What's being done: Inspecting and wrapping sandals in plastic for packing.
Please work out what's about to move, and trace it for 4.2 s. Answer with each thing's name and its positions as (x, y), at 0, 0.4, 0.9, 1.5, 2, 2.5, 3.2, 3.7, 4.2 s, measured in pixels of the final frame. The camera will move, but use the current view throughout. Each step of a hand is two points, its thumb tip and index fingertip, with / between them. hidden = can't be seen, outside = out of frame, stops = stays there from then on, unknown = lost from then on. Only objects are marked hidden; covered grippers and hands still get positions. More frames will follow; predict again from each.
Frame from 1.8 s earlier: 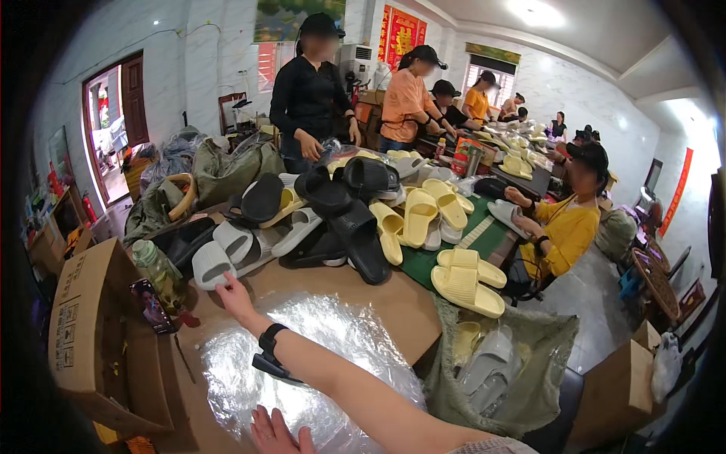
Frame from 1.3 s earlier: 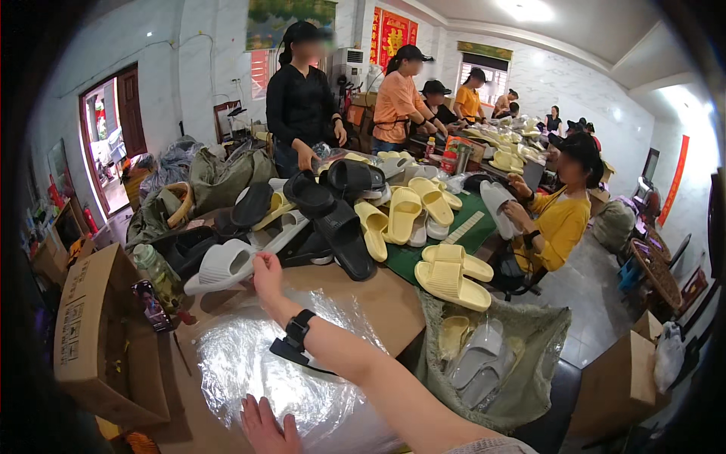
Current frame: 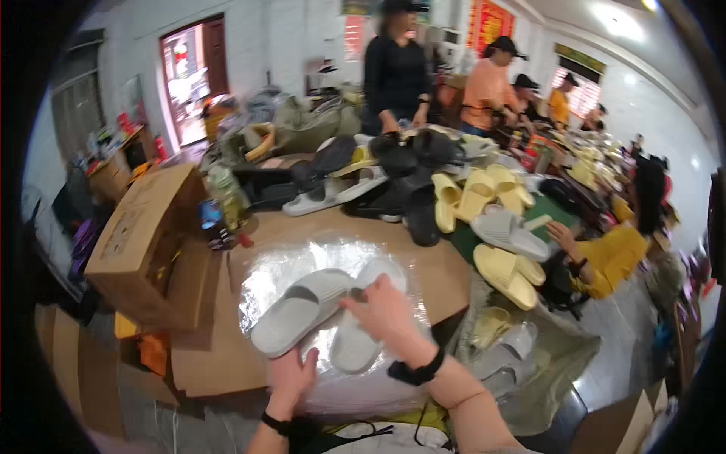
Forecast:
pair of light grey slide sandals: (332, 310) (334, 314) (335, 307) (334, 327) (336, 332) (331, 333) (334, 333) (334, 335) (339, 339)
right hand: (343, 302)/(367, 301) (312, 327)/(347, 313) (323, 304)/(341, 304) (327, 328)/(345, 328) (331, 334)/(343, 333) (332, 356)/(342, 337) (330, 336)/(345, 336) (324, 341)/(342, 337) (395, 311)/(382, 308)

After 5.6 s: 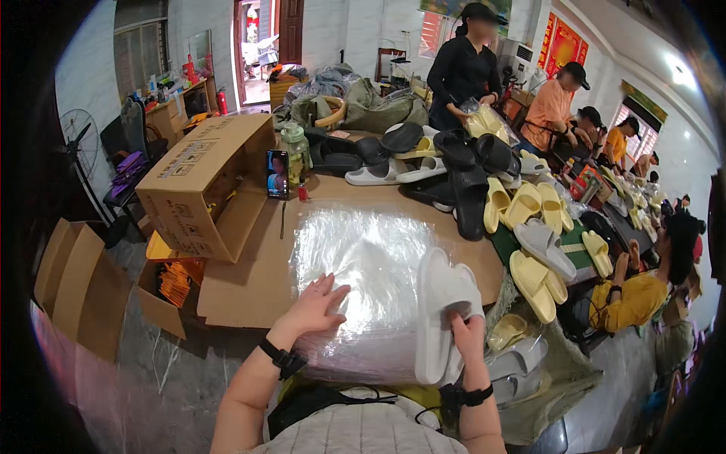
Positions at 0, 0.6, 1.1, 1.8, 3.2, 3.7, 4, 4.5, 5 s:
pair of light grey slide sandals: (446, 312) (449, 310) (402, 336) (387, 311) (376, 270) (376, 270) (372, 271) (368, 268) (378, 270)
left hand: (344, 320)/(346, 287) (357, 298)/(356, 283) (357, 281)/(357, 277) (392, 312)/(402, 297) (373, 324)/(383, 306) (336, 287)/(328, 262) (336, 296)/(332, 272) (334, 296)/(332, 271) (343, 300)/(328, 269)
right hand: (450, 311)/(452, 319) (454, 315)/(455, 318) (418, 343)/(418, 327) (390, 321)/(400, 320) (376, 330)/(376, 305) (393, 311)/(393, 307) (368, 274)/(389, 277) (354, 267)/(373, 265) (377, 262)/(384, 264)

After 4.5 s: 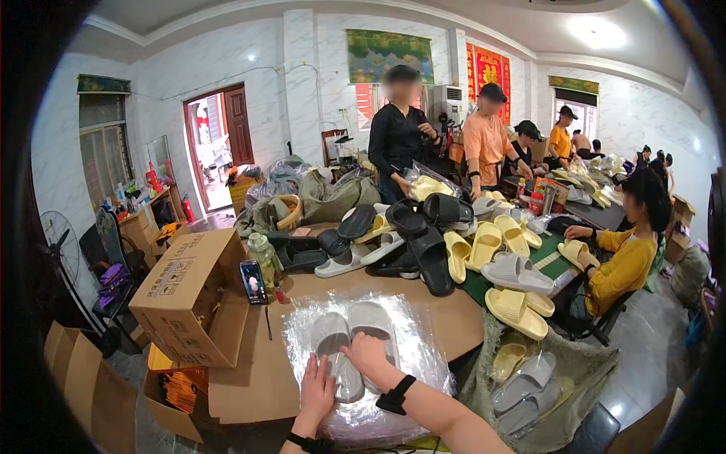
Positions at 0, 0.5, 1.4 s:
pair of light grey slide sandals: (354, 346) (364, 346) (549, 343)
clear plastic bag: (358, 356) (365, 352) (552, 341)
right hand: (342, 348)/(359, 342) (362, 339)/(369, 339) (553, 357)/(554, 358)

